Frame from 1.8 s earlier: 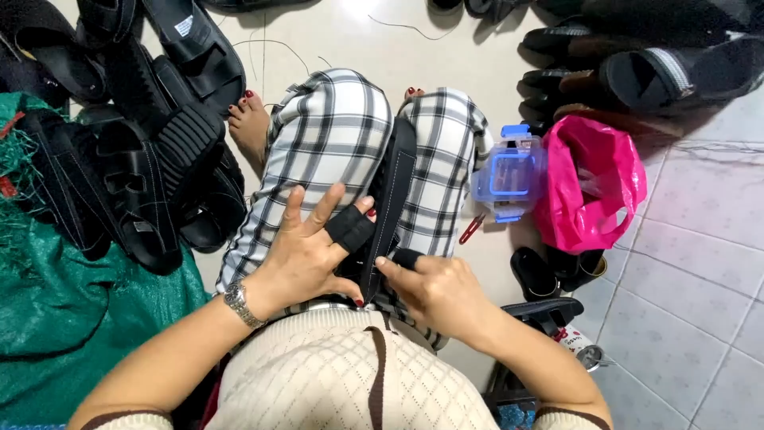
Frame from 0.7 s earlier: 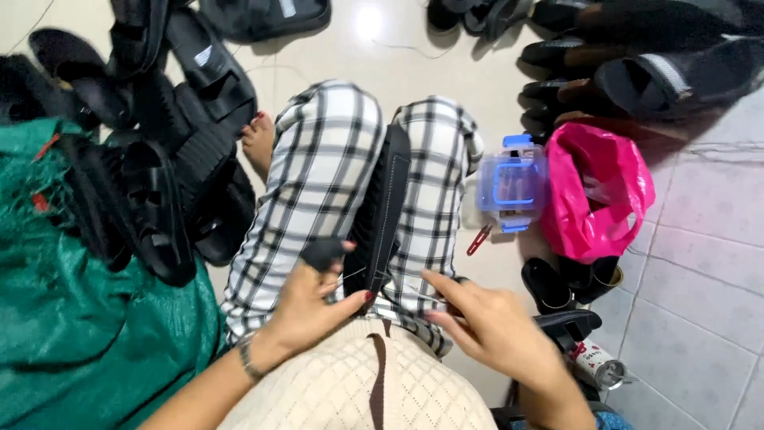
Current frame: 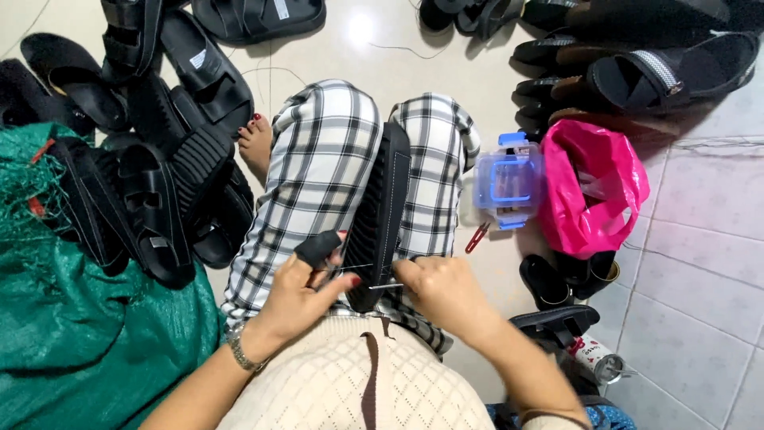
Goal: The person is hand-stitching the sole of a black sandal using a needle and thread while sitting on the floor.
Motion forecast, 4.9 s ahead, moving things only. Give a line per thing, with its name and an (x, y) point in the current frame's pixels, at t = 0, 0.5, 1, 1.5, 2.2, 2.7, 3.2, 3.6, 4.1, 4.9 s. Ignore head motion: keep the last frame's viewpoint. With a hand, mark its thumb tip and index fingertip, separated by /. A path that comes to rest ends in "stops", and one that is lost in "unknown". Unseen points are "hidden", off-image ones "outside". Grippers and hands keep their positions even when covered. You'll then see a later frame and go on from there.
stitching awl with wooden handle: (395, 284) (449, 261) (428, 239) (451, 270) (416, 265) (383, 270) (383, 267) (452, 296) (440, 302) (417, 269)
thin sewing thread: (357, 266) (358, 257) (383, 262) (359, 266) hidden hidden (358, 265) (390, 271) (393, 279) (364, 253)
left hand: (358, 280)/(344, 235) (336, 279)/(310, 285) (360, 290)/(326, 304) (144, 218)/(123, 218) (360, 295)/(370, 206) (360, 304)/(359, 215) (354, 276)/(355, 259) (369, 292)/(348, 243) (376, 295)/(349, 224) (356, 278)/(341, 227)
right hand: (413, 279)/(411, 277) (425, 265)/(426, 234) (405, 225)/(400, 238) (449, 276)/(429, 243) (419, 278)/(389, 256) (385, 274)/(377, 262) (396, 271)/(393, 264) (465, 305)/(437, 275) (417, 319)/(406, 317) (400, 274)/(405, 246)

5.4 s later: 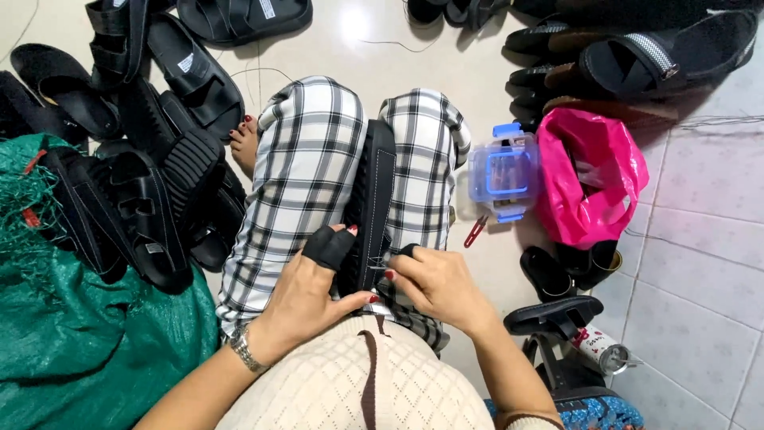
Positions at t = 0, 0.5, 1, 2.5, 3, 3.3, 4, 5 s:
stitching awl with wooden handle: (392, 270) (393, 268) (428, 291) (471, 288) (589, 247) (460, 256) (413, 278) (399, 221)
thin sewing thread: (376, 263) (377, 263) (390, 271) (400, 268) (364, 251) (361, 250) (373, 262) hidden
left hand: (370, 297)/(352, 230) (370, 297)/(350, 228) (371, 301)/(355, 235) (380, 283)/(363, 218) (207, 219)/(201, 202) (291, 244)/(281, 228) (333, 323)/(338, 321) (359, 292)/(331, 283)
right hand: (392, 271)/(396, 274) (397, 268)/(407, 272) (403, 296)/(402, 296) (454, 303)/(462, 310) (581, 211)/(579, 212) (434, 249)/(433, 233) (397, 287)/(395, 254) (376, 206)/(377, 217)

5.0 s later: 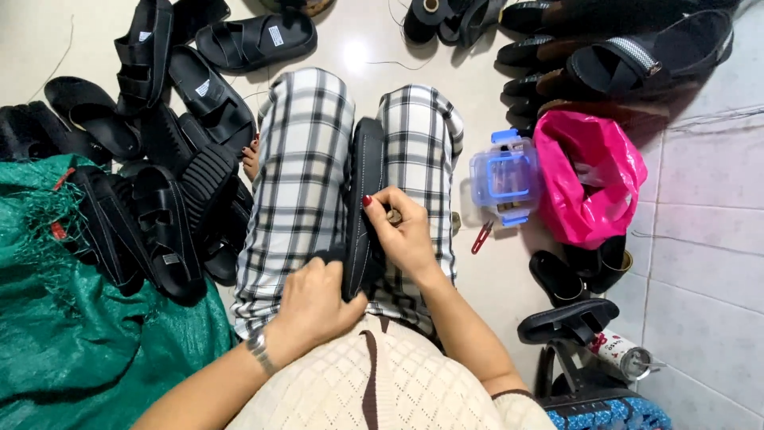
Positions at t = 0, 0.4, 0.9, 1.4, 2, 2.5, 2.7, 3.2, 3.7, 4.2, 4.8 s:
black sandal with white stitching: (363, 210) (365, 242) (370, 245) (372, 242) (373, 241) (367, 231) (367, 231) (370, 228) stops
stitching awl with wooden handle: (392, 216) (488, 226) (398, 279) (398, 278) (381, 272) (381, 264) (382, 264) (383, 267) (419, 277) (394, 296) (436, 277)
thin sewing thread: hidden hidden hidden hidden hidden (350, 274) (353, 278) (358, 269) (370, 262) (374, 266) (381, 255)
left hand: (358, 291)/(332, 283) (244, 307)/(252, 308) (344, 322)/(351, 216) (357, 319)/(365, 221) (368, 317)/(366, 226) (346, 305)/(338, 266) (321, 299)/(321, 291) (348, 301)/(356, 296) (336, 298)/(313, 227) (356, 301)/(351, 252) (303, 252)/(271, 209)
right hand: (369, 203)/(371, 214) (470, 228)/(474, 209) (413, 290)/(385, 265) (416, 288)/(385, 264) (389, 283)/(382, 270) (392, 271)/(394, 261) (393, 272)/(392, 258) (397, 281)/(382, 259) (405, 289)/(399, 266) (419, 281)/(399, 254) (409, 277)/(409, 252)

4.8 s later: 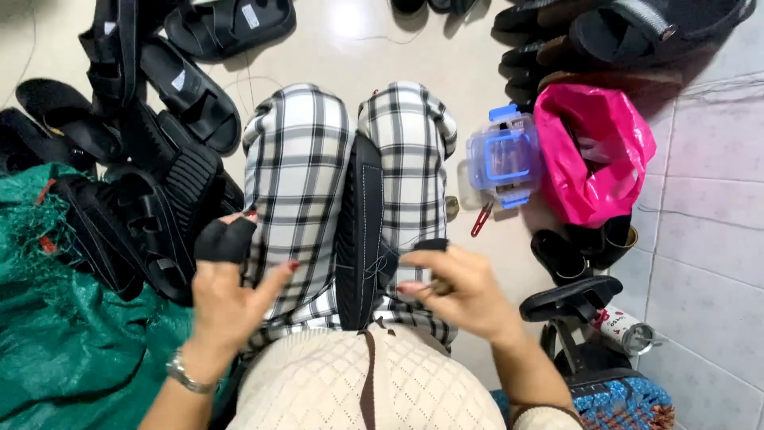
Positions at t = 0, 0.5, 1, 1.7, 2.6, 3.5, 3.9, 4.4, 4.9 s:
stitching awl with wooden handle: (434, 287) (410, 279) (430, 306) (433, 258) (495, 200) (394, 269) (381, 268) (372, 263) (373, 257)
thin sewing thread: (376, 264) (376, 279) (386, 269) (373, 266) (358, 261) hidden hidden hidden hidden
left hand: (295, 261)/(256, 220) (375, 310)/(350, 237) (376, 309)/(346, 243) (306, 274)/(300, 251) (241, 316)/(250, 309) (357, 311)/(353, 211) (362, 315)/(362, 216) (322, 319)/(338, 300) (242, 256)/(232, 247)
right hand: (405, 286)/(405, 260) (400, 295)/(395, 296) (439, 304)/(428, 289) (421, 267)/(413, 233) (476, 194)/(496, 161) (412, 280)/(377, 255) (392, 284)/(373, 260) (387, 278)/(384, 262) (390, 270)/(383, 261)

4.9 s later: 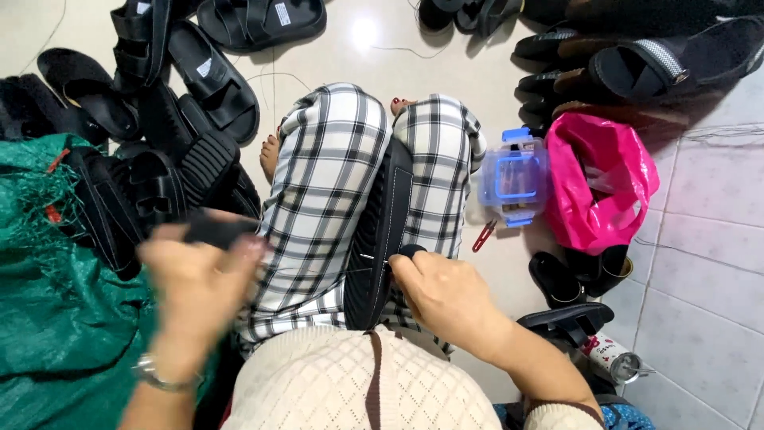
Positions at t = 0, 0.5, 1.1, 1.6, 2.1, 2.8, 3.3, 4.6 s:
stitching awl with wooden handle: (387, 262) (383, 266) (452, 300) (431, 295) (595, 254) (447, 240) (439, 269) (387, 254)
thin sewing thread: hidden (360, 279) (362, 270) (395, 274) (370, 260) (389, 264) (376, 261) hidden
left hand: (259, 250)/(247, 240) (346, 277)/(351, 262) (359, 306)/(344, 250) (375, 308)/(361, 248) (217, 243)/(204, 202) (356, 297)/(320, 307) (200, 208)/(174, 202) (361, 291)/(341, 243)
right hand: (403, 276)/(397, 266) (402, 281)/(395, 269) (436, 311)/(433, 264) (442, 300)/(419, 276) (585, 232)/(588, 208) (412, 231)/(413, 238) (432, 273)/(415, 238) (396, 269)/(394, 248)

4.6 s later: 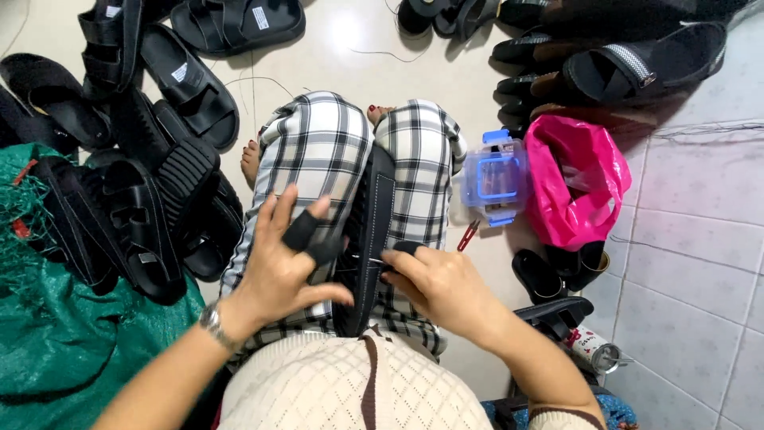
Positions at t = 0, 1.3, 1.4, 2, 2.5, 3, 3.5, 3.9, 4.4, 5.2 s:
stitching awl with wooden handle: (382, 262) (444, 294) (432, 302) (465, 253) (442, 242) (491, 223) (407, 265) (403, 264) (390, 264) (397, 269)
thin sewing thread: hidden (389, 274) (393, 277) (359, 255) (378, 265) hidden hidden hidden hidden (361, 263)
left hand: (356, 298)/(334, 250) (371, 310)/(355, 240) (373, 309)/(358, 241) (257, 229)/(237, 223) (350, 276)/(317, 278) (224, 252)/(200, 278) (351, 302)/(356, 206) (358, 305)/(363, 212) (359, 309)/(360, 215) (379, 300)/(345, 276)
right hand: (391, 276)/(389, 255) (428, 309)/(415, 312) (429, 308)/(411, 303) (457, 262)/(441, 235) (423, 251)/(420, 256) (479, 221)/(478, 193) (420, 279)/(391, 252) (420, 280)/(389, 251) (399, 273)/(380, 252) (416, 280)/(382, 258)

